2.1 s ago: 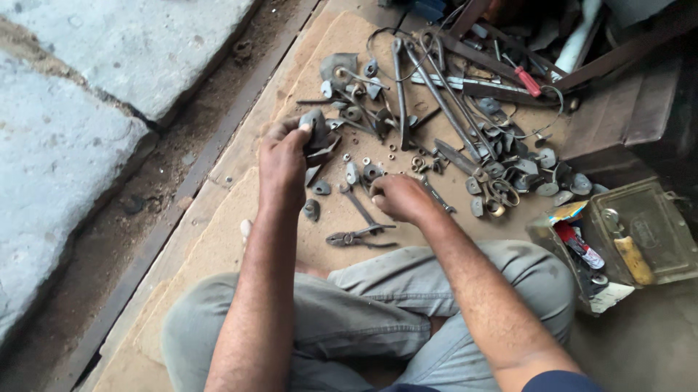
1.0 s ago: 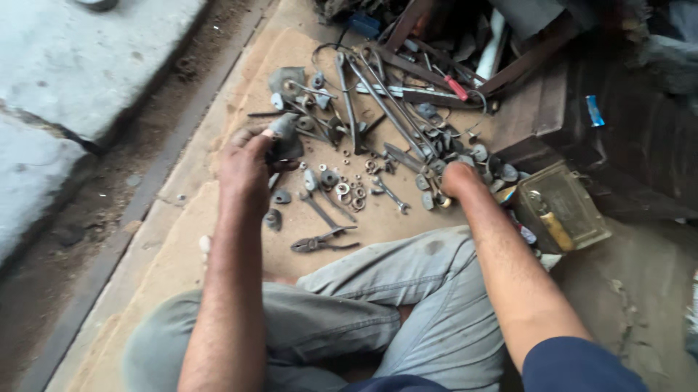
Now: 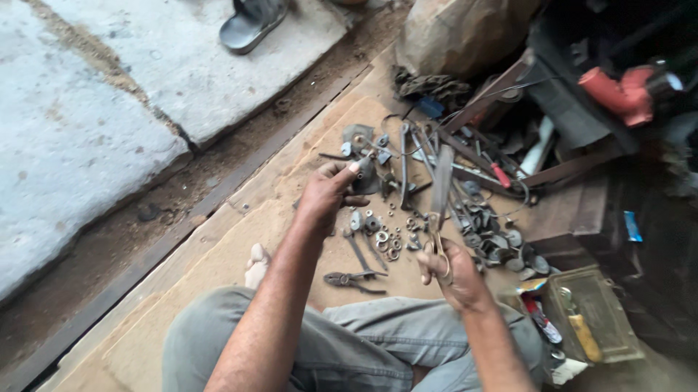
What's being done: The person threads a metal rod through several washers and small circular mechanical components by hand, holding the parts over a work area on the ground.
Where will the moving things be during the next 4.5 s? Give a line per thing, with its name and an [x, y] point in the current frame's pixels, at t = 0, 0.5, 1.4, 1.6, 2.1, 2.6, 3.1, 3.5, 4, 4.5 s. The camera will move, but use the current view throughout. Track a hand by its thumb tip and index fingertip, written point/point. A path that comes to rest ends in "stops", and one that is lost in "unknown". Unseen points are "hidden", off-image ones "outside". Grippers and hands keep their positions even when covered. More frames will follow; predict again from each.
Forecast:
grey rubber washer piece with metal centre: [364, 174] [363, 179] [361, 177] [370, 187] [377, 195] [381, 204] [375, 209] [371, 207] [380, 201] [369, 209]
large metal scissors: [438, 207] [407, 212] [393, 220] [388, 221] [394, 218] [396, 223] [389, 226] [388, 225] [390, 226] [383, 228]
left hand: [356, 165]/[360, 171] [356, 172]/[359, 170] [352, 175]/[352, 171] [362, 182]/[363, 181] [372, 193]/[372, 194] [378, 201]/[381, 201] [366, 207]/[369, 208] [366, 204]/[365, 203] [382, 197]/[380, 209] [369, 204]/[363, 212]
right hand: [421, 257]/[425, 252] [392, 247]/[401, 231] [382, 255]/[373, 259] [379, 253]/[362, 260] [383, 246]/[370, 259] [381, 248]/[371, 260] [372, 255]/[365, 261] [372, 261]/[371, 266] [367, 256]/[365, 258] [370, 264]/[370, 268]

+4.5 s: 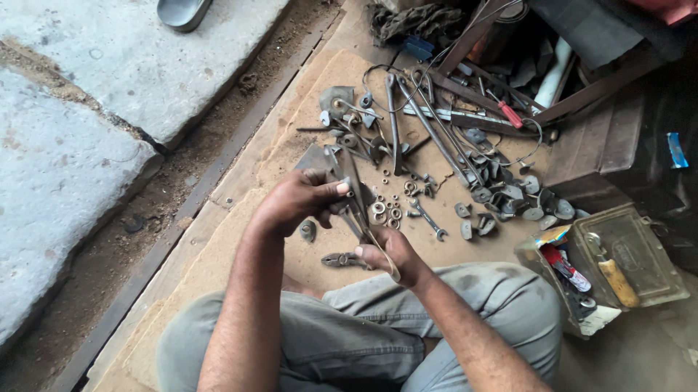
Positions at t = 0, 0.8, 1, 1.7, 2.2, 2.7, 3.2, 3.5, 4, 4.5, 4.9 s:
grey rubber washer piece with metal centre: [348, 191] [358, 186] [353, 189] [357, 179] [352, 193] [354, 184] [354, 195] [345, 193] [357, 186] hidden hidden
left hand: [345, 186]/[343, 195] [353, 188]/[358, 195] [350, 190]/[350, 200] [352, 170]/[358, 181] [354, 187]/[353, 194] [350, 173]/[350, 188] [354, 191]/[348, 202] [348, 185]/[345, 195] [360, 189]/[357, 175] [358, 202]/[354, 199] [346, 196]/[348, 191]
right hand: [360, 251]/[363, 253] [367, 236]/[354, 237] [365, 246]/[363, 247] [354, 241]/[357, 237] [363, 243]/[359, 250] [357, 245]/[357, 245] [358, 248]/[359, 252] [357, 253]/[362, 257] [353, 238]/[356, 242] [354, 240]/[350, 240] [352, 243]/[358, 248]

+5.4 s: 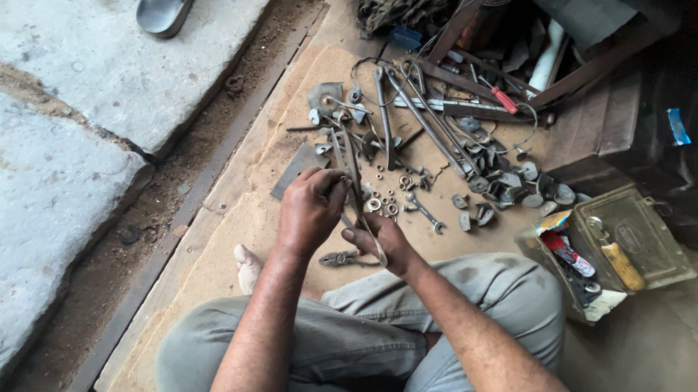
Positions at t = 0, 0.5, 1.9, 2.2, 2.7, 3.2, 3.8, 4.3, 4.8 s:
grey rubber washer piece with metal centre: hidden hidden [295, 189] [317, 190] [370, 199] [466, 200] [404, 208] [290, 229] [303, 234]
large metal scissors: [357, 201] [355, 203] [331, 227] [425, 174] [512, 150] [534, 148] [468, 172] [390, 239] [374, 236]
left hand: [345, 184]/[341, 176] [341, 194]/[336, 192] [300, 193]/[291, 191] [325, 204]/[323, 200] [384, 210]/[373, 205] [480, 214]/[465, 210] [393, 205]/[399, 207] [278, 219]/[290, 214] [294, 235]/[304, 219]
right hand: [348, 234]/[354, 237] [350, 236]/[353, 240] [329, 261]/[342, 266] [409, 200]/[411, 201] [497, 185]/[518, 188] [517, 174]/[531, 191] [462, 209]/[458, 201] [418, 255]/[423, 243] [412, 240]/[406, 234]

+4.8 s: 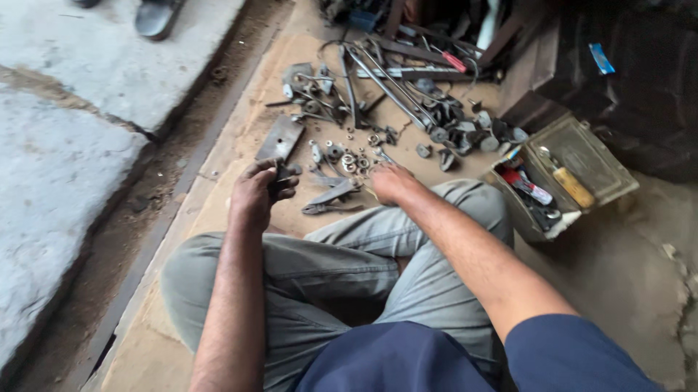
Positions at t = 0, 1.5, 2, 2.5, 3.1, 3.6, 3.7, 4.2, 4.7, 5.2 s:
grey rubber washer piece with metal centre: [280, 171] [288, 175] [277, 177] [298, 183] [292, 180] hidden hidden hidden hidden hidden
left hand: [272, 170]/[281, 160] [280, 163]/[292, 165] [266, 161]/[279, 166] [293, 172]/[299, 177] [288, 171]/[290, 174] [363, 170]/[358, 159] [419, 168]/[418, 157] [516, 228]/[508, 223] [515, 231]/[504, 228] [516, 232]/[506, 229]
right hand: [383, 186]/[379, 183] [365, 187]/[366, 178] [425, 136]/[426, 129] [509, 186]/[510, 186] [524, 169]/[522, 176] [529, 197]/[528, 198] [524, 212]/[523, 211] [529, 230]/[520, 218] [548, 197]/[547, 194] [505, 192]/[506, 191]

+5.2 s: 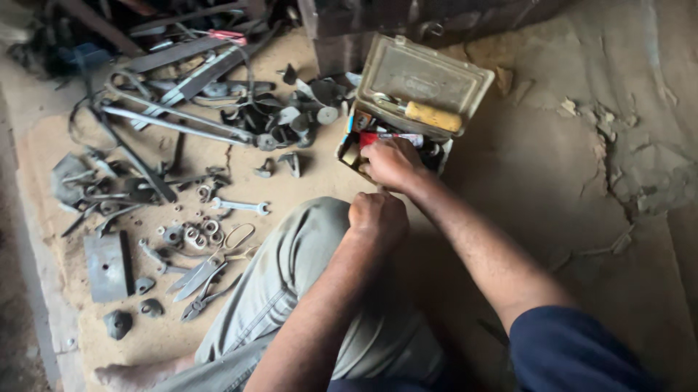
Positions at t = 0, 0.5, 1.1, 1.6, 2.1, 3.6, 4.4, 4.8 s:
grey rubber washer piece with metal centre: hidden hidden [177, 296] [171, 314] [171, 313] [168, 321] [173, 316] [171, 314]
thin bent metal rod: hidden hidden [183, 280] [142, 310] [136, 307] [137, 314] [140, 323] [131, 320]
left hand: [394, 214]/[387, 210] [402, 209]/[398, 202] [184, 302]/[186, 283] [171, 314]/[175, 301] [173, 311]/[177, 302] [172, 319]/[172, 309] [176, 313]/[181, 307] [173, 312]/[179, 305]
right hand: [367, 165]/[369, 162] [376, 152]/[379, 148] [172, 253]/[163, 255] [143, 299]/[136, 297] [136, 295]/[129, 289] [134, 301]/[126, 297] [115, 303]/[104, 286] [114, 278]/[103, 287]

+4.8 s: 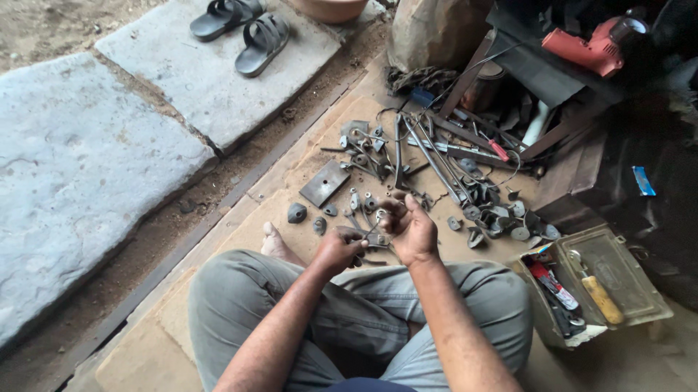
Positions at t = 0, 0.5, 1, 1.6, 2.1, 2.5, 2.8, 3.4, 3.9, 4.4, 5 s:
right hand: [412, 196]/[397, 194] [387, 212]/[393, 211] [382, 208]/[384, 207] [392, 207]/[384, 208] [388, 207]/[382, 210] [382, 209]/[385, 214] [384, 210]/[388, 212] [381, 209]/[383, 210] [383, 207]/[385, 206] [379, 209]/[383, 193] [379, 207]/[390, 201]

